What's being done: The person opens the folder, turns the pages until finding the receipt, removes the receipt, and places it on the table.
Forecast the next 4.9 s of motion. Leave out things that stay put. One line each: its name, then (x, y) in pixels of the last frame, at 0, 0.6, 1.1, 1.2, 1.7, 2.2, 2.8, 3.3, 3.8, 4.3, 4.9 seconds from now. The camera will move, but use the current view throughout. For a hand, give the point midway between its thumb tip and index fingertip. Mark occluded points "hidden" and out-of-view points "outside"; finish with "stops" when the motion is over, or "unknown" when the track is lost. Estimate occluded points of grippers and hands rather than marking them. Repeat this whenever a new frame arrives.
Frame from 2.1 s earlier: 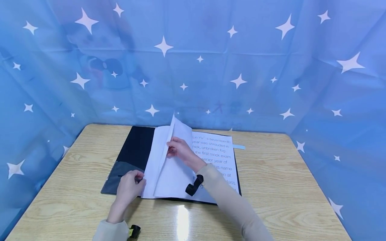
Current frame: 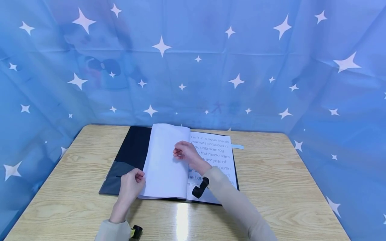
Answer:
right hand: (179, 147) (198, 144) (217, 138) (222, 136) (233, 134) (237, 132) (237, 133) (235, 132) (235, 133) (232, 139) (231, 145)

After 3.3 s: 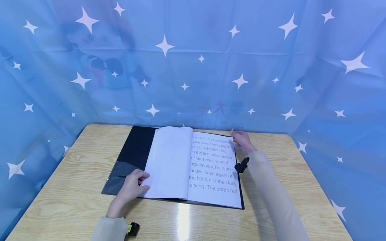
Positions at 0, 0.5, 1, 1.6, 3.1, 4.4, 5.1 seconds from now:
white printed page: (213, 167) (213, 167) (214, 166) (213, 165) (207, 158) (180, 157) (170, 157)
left hand: (153, 183) (153, 183) (153, 183) (153, 183) (153, 183) (154, 182) (153, 173)
right hand: (238, 132) (238, 134) (235, 139) (234, 146) (215, 143) (182, 146) (173, 147)

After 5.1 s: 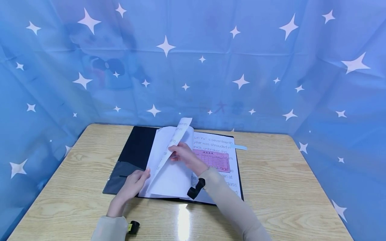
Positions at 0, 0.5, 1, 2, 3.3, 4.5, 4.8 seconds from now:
left hand: (154, 173) (157, 178) (155, 178) (149, 179) (148, 182) (148, 183) unknown
right hand: (174, 147) (170, 147) (169, 147) (171, 146) (203, 143) (229, 152) (229, 154)

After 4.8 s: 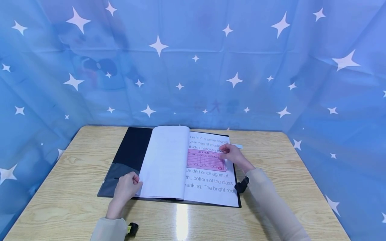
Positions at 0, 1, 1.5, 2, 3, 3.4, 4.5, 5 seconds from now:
pink paper receipt: (206, 160) (206, 159) (206, 159) (207, 158) (216, 158) (222, 159) (247, 163) (260, 166)
right hand: (224, 153) (225, 157) (225, 156) (227, 153) (237, 153) (243, 155) (268, 160) (281, 164)

